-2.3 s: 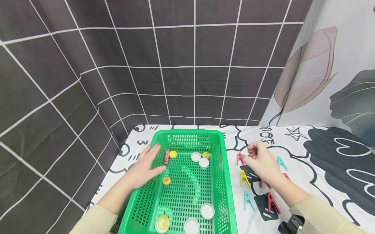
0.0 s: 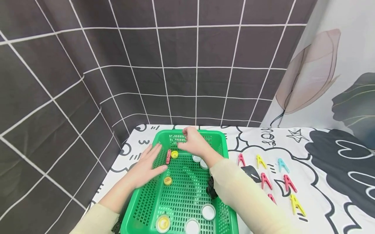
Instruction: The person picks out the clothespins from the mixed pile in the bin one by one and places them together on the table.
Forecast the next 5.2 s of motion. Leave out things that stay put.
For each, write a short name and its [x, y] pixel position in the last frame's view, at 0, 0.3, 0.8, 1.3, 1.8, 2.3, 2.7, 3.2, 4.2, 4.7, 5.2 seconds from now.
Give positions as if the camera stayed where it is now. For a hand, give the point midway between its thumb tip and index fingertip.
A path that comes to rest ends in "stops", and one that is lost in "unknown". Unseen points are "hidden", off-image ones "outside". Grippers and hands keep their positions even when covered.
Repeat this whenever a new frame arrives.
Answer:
red clothespin: [168, 157] [168, 157] [168, 157] [169, 156] [169, 160] [168, 168] [168, 171] [170, 171] [184, 148] [203, 138] [219, 138]
right hand: [182, 139] [177, 145] [172, 151] [169, 154] [169, 157] [170, 163] [170, 168] [174, 171] [190, 149] [209, 139] [226, 141]

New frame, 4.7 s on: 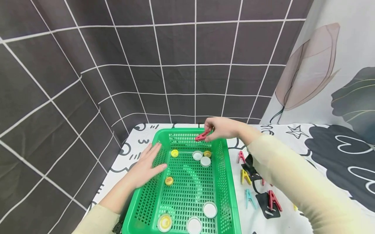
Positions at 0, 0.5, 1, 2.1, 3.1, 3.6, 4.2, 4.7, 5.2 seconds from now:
red clothespin: [203, 136] [219, 136] [235, 133] [252, 171] [257, 215] [254, 219] stops
right hand: [209, 137] [226, 139] [239, 139] [257, 180] [261, 225] [260, 233] [258, 233] [258, 233] [259, 223]

